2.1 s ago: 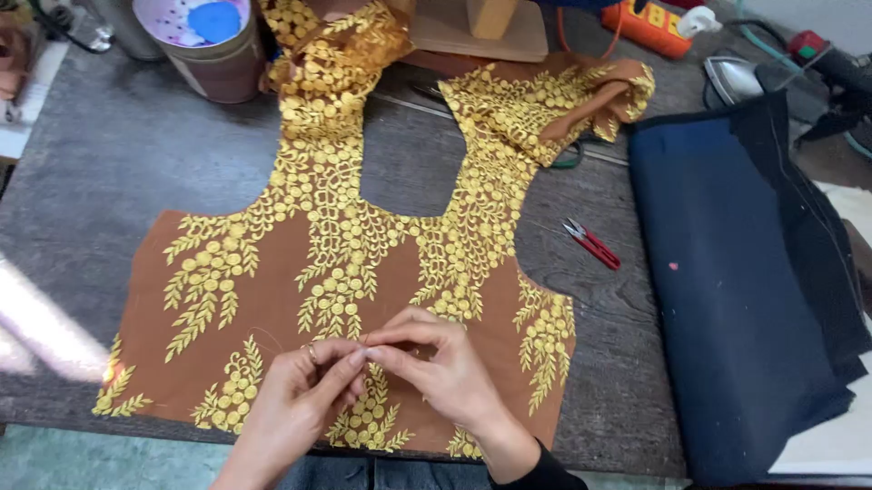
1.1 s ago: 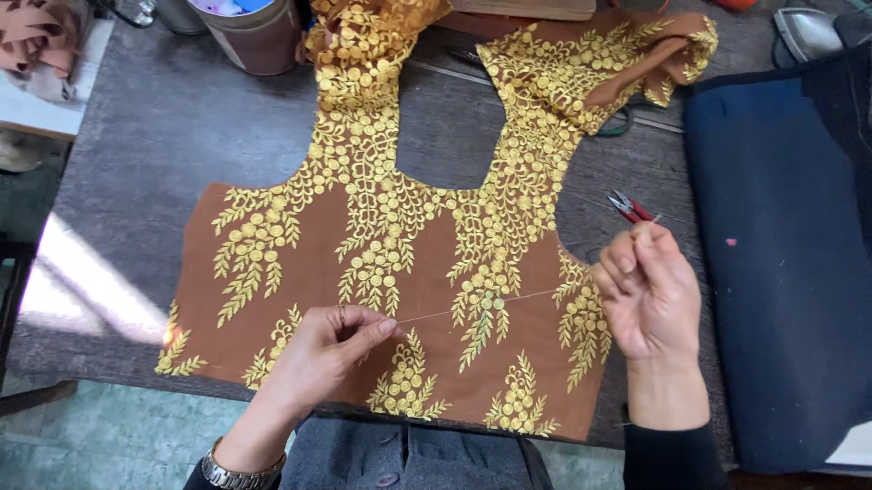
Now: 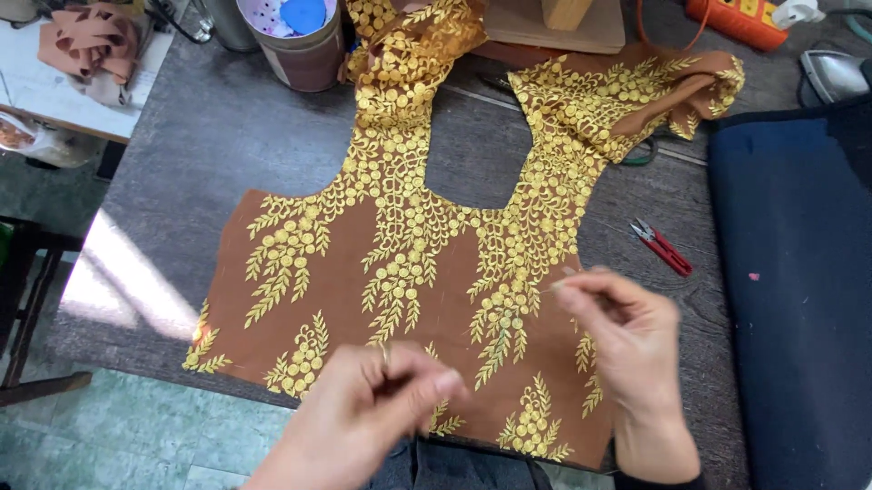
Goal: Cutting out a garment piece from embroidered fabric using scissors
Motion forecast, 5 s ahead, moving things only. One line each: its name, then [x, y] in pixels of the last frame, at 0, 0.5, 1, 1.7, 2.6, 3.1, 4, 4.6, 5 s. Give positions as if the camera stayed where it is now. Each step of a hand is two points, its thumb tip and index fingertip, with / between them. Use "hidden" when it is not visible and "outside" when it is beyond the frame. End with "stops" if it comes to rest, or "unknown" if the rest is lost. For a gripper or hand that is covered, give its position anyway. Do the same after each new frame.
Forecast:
needle with thin thread: [545, 289] [563, 317] [501, 342] [482, 339] [481, 350] [469, 353] [466, 350] [491, 336] [461, 318]
right hand: [555, 295]/[559, 286] [560, 332]/[560, 331] [511, 328]/[513, 328] [493, 330]/[492, 326] [500, 341]/[501, 348] [486, 352]/[489, 362] [501, 345]/[506, 358] [593, 302]/[602, 255] [617, 280]/[615, 274]

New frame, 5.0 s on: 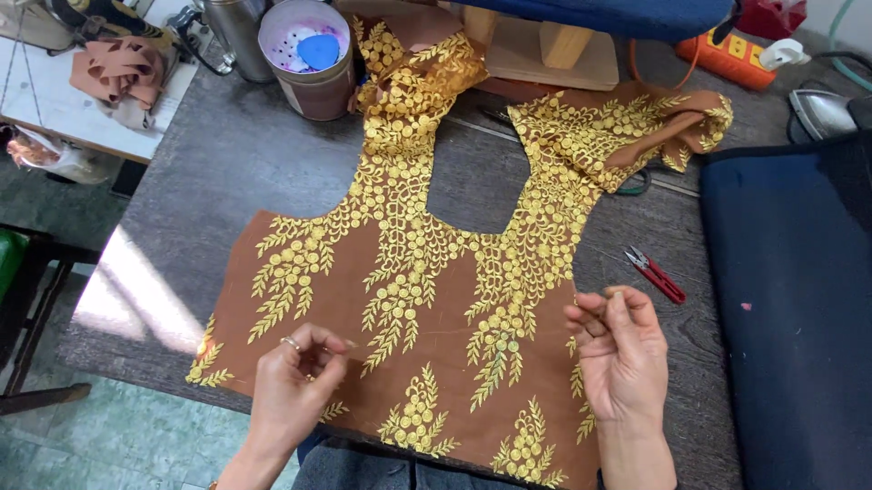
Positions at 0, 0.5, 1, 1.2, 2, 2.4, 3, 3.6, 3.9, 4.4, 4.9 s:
large green-handled scissors: [619, 180] [619, 180] [619, 180] [619, 180] [619, 180] [619, 180] [619, 180] [619, 180] [619, 180] [626, 175] [645, 184]
left hand: [338, 360]/[346, 355] [316, 361]/[324, 358] [306, 364]/[315, 360] [306, 364]/[315, 362] [320, 344]/[324, 338] [319, 338]/[325, 334] [223, 308]/[227, 303] [203, 303]/[206, 297] [252, 303]/[254, 295] [241, 332]/[243, 327] [253, 321]/[252, 316]
right hand: [615, 302]/[613, 295] [622, 298]/[620, 292] [630, 295]/[631, 293] [633, 294]/[633, 293] [822, 310]/[796, 321] unknown

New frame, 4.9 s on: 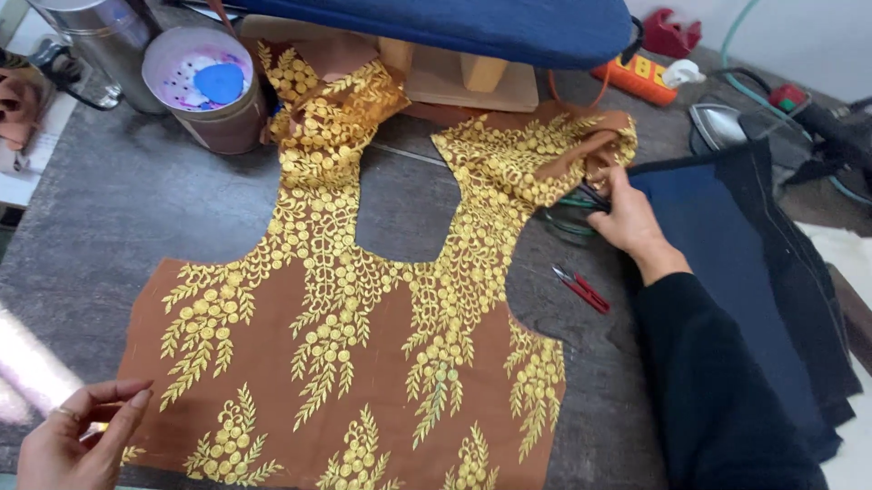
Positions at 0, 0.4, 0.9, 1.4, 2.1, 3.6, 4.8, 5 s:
large green-handled scissors: [559, 207] [662, 275] [717, 362] [682, 345] [666, 387] [660, 377] [654, 369] [654, 370]
left hand: [143, 395]/[144, 389] [168, 378]/[172, 371] [361, 368]/[369, 358] [515, 379]/[495, 342] [576, 386]/[553, 373] [575, 372]/[567, 370] stops
right hand: [598, 220]/[598, 183] [731, 332]/[732, 292] [641, 376]/[637, 379] [665, 384]/[675, 386] [700, 409]/[678, 384] [689, 396]/[683, 416] [684, 397]/[668, 369] [676, 398]/[677, 391]

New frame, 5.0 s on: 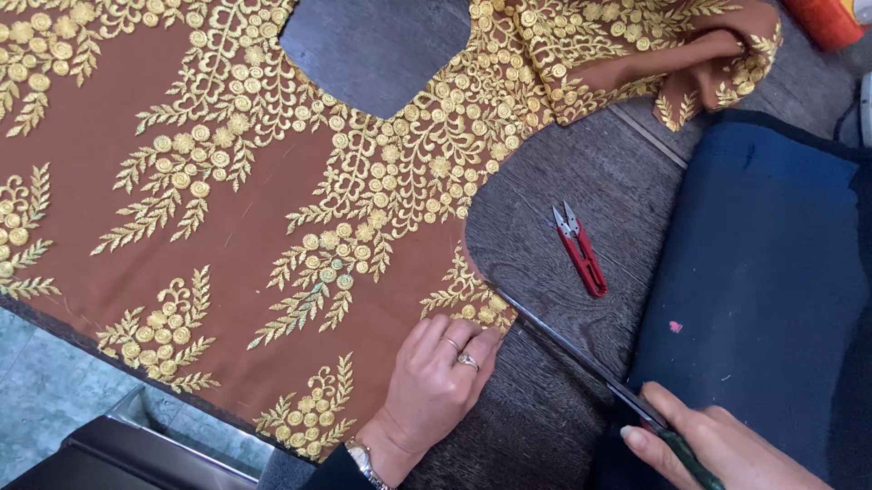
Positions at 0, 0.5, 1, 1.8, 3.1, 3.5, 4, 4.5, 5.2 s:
large green-handled scissors: [616, 388] [613, 386] [606, 384] [604, 390] [617, 416] [613, 416] [612, 415] [617, 419] [617, 423]
right hand: [626, 435]/[632, 427] [626, 432]/[638, 422] [629, 435]/[623, 392] [619, 435]/[628, 391] [615, 440]/[613, 400] [607, 444]/[609, 412] [600, 441]/[616, 461] [609, 440]/[588, 455] [614, 446]/[586, 465]

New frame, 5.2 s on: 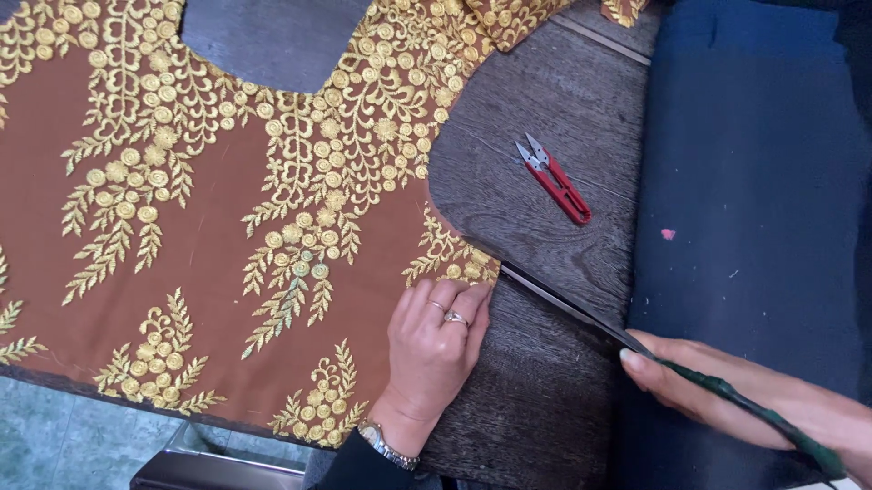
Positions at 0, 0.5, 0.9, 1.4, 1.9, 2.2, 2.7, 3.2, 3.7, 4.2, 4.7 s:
brown fabric with gold embroidery: [218, 174] [218, 174] [218, 174] [221, 172] [225, 171] [224, 170] [224, 173] [225, 172] [224, 175] [215, 168] [198, 168]
large green-handled scissors: [627, 340] [607, 346] [601, 350] [583, 348] [572, 350] [562, 353] [534, 354] [529, 358] [516, 357] [499, 354] [480, 361]
left hand: [489, 294]/[484, 285] [487, 293]/[485, 288] [488, 291]/[485, 285] [477, 297]/[479, 295] [478, 299]/[477, 296] [476, 299]/[473, 294] [456, 300]/[456, 297] [456, 303]/[459, 298] [439, 303]/[438, 299] [426, 303]/[430, 299] [414, 302]/[414, 295]
right hand: [627, 362]/[605, 387] [589, 360]/[577, 362] [583, 364]/[592, 385] [570, 366]/[543, 360] [558, 364]/[528, 363] [551, 378]/[555, 388] [552, 461]/[523, 378] [546, 419]/[515, 370] [531, 459]/[494, 390] [500, 419]/[483, 357] [458, 471]/[467, 377]

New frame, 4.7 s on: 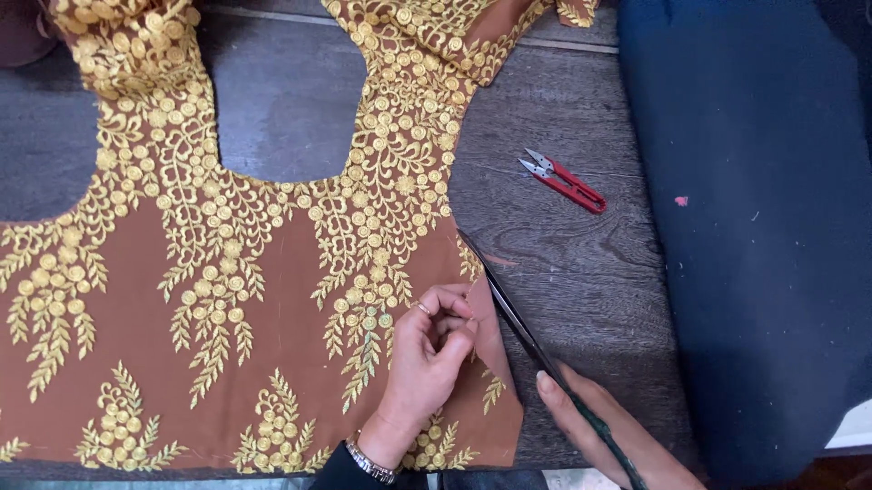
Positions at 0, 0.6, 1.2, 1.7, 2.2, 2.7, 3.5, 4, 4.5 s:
brown fabric with gold embroidery: [267, 267] [267, 265] [261, 263] [259, 259] [263, 260] [271, 252] stops
large green-handled scissors: [544, 361] [522, 356] [502, 352] [483, 345] [481, 349] [602, 332] [608, 283] [579, 280] [547, 310]
red thread snips: [564, 181] [564, 181] [564, 181] [564, 181] [564, 181] [583, 157] [588, 151] stops
left hand: [471, 324]/[469, 318] [457, 317]/[454, 313] [439, 310]/[435, 305] [429, 307]/[424, 303] [430, 308]/[425, 302] [479, 320]/[491, 301] [363, 159]/[358, 167] [106, 134]/[98, 145] outside
right hand: [554, 462]/[536, 377] [530, 453]/[521, 374] [514, 443]/[500, 367] [494, 423]/[485, 360] [466, 429]/[455, 378] [598, 349]/[567, 377] [613, 331]/[597, 322] [580, 295]/[582, 323] [544, 332]/[534, 355]

